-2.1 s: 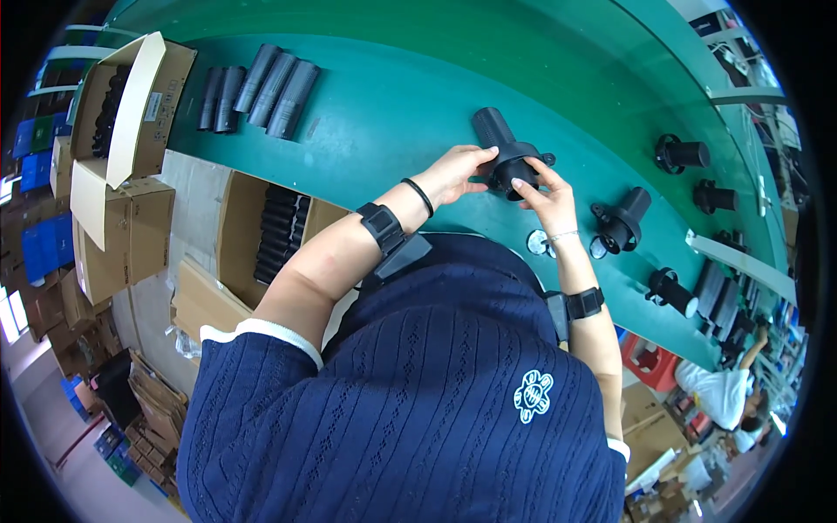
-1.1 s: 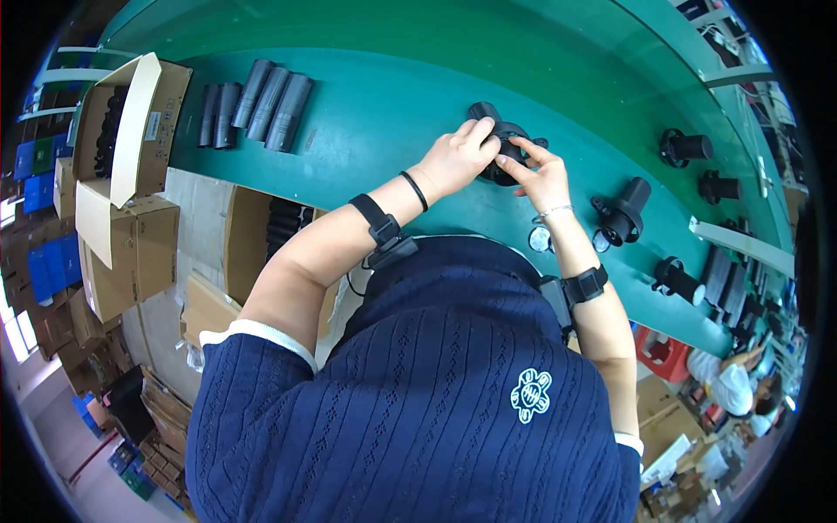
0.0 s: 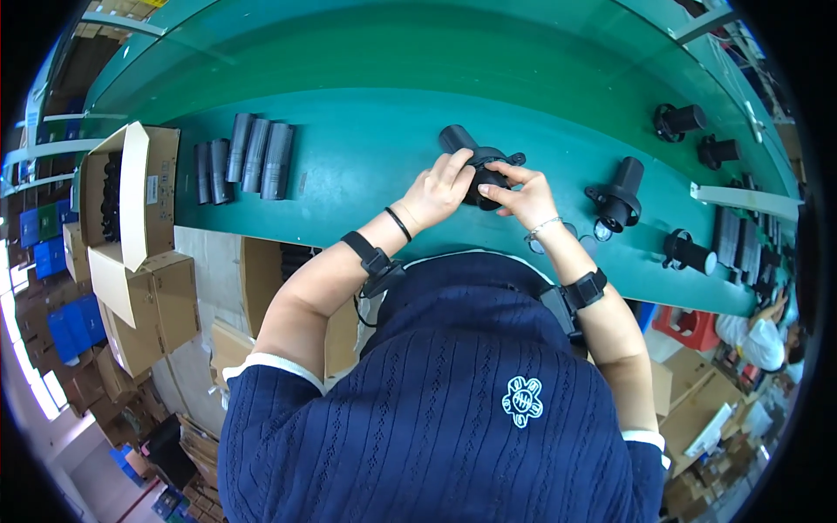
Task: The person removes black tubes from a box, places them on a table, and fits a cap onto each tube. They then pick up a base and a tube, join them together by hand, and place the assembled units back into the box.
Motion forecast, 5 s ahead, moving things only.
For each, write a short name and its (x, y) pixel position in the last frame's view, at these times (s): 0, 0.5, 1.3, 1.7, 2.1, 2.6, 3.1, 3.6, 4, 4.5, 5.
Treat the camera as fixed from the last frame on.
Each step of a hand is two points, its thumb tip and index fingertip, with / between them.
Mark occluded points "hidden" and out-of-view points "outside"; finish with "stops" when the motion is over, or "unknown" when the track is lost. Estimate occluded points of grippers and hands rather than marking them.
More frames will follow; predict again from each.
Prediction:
black cylindrical microphone with ring mount: (476, 165) (481, 160) (494, 158) (537, 152) (551, 81) (563, 68) (587, 77) stops
black cylindrical microphone with ring mount: (619, 195) (619, 195) (619, 195) (619, 195) (619, 195) (624, 198) (547, 168) (497, 168) (497, 168) (488, 160) (512, 171)
left hand: (461, 181)/(468, 170) (458, 158)/(456, 155) (467, 148)/(467, 153) (546, 154)/(538, 109) (571, 86)/(549, 56) (565, 96)/(544, 67) (550, 182)/(549, 150) (500, 185)/(501, 154) (490, 176)/(495, 152) (471, 162)/(470, 146) (515, 192)/(502, 134)
right hand: (482, 188)/(488, 166) (508, 158)/(504, 155) (522, 171)/(530, 158) (570, 168)/(539, 160) (611, 223)/(604, 223) (608, 215)/(621, 223) (564, 220)/(565, 181) (533, 210)/(541, 173) (530, 213)/(546, 174) (539, 174)/(525, 165) (539, 180)/(505, 188)

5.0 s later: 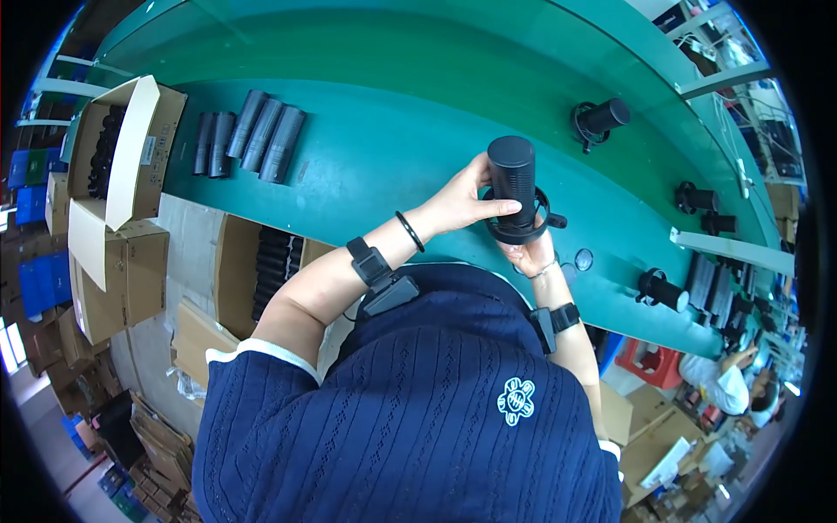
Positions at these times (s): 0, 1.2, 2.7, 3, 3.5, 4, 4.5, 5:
black cylindrical microphone with ring mount: (515, 191) (505, 60) (535, 70) stops
black cylindrical microphone with ring mount: (663, 290) (663, 290) (494, 181) (499, 183) (513, 180) (516, 185) (481, 186) (479, 184)
left hand: (517, 210)/(512, 155) (512, 69)/(485, 41) (501, 185)/(499, 158) (499, 196)/(502, 164) (504, 188)/(505, 146) (515, 182)/(511, 151) (473, 168)/(468, 188) (465, 168)/(474, 184)
right hand: (534, 204)/(501, 206) (667, 309)/(683, 307) (507, 239)/(522, 195) (513, 234)/(530, 194) (537, 227)/(525, 195) (539, 211)/(507, 200) (494, 209)/(509, 181) (484, 213)/(494, 177)

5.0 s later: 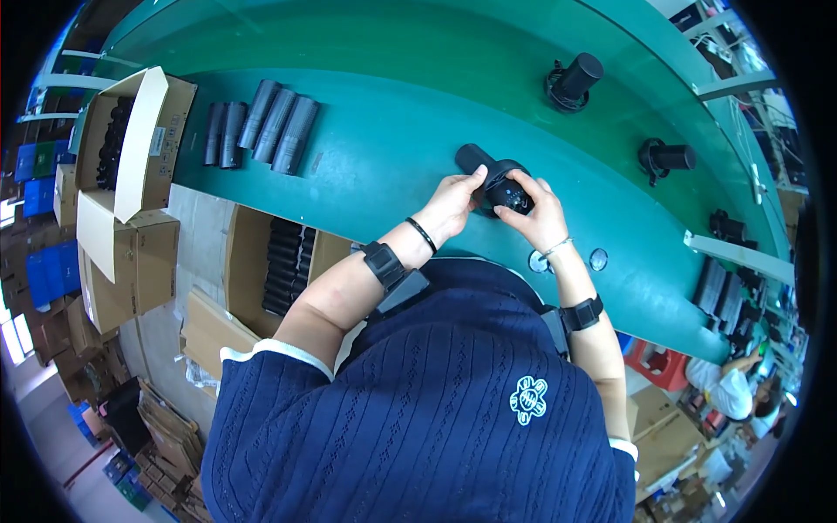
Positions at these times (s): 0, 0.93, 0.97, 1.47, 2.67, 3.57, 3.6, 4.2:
left hand: (483, 165)/(492, 181) (482, 162)/(490, 176) (486, 162)/(490, 174) (506, 157)/(497, 168) (487, 187)/(488, 175) (472, 165)/(445, 161) (472, 166)/(445, 163) (487, 163)/(462, 146)
right hand: (502, 212)/(512, 175) (502, 210)/(510, 175) (502, 210)/(510, 175) (506, 214)/(500, 183) (513, 208)/(534, 179) (531, 177)/(524, 191) (527, 175)/(521, 189) (500, 207)/(522, 188)

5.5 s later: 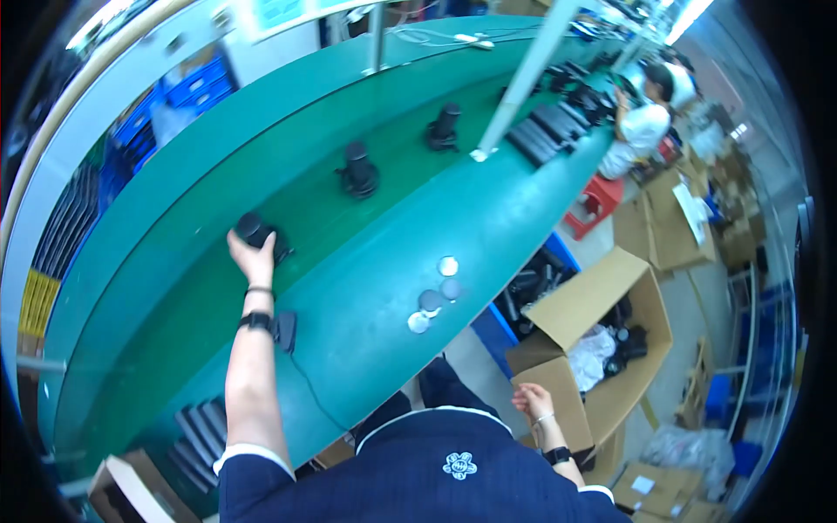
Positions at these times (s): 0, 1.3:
left hand: (272, 235)/(236, 229) (570, 446)/(567, 450)
right hand: (524, 386)/(519, 383) outside

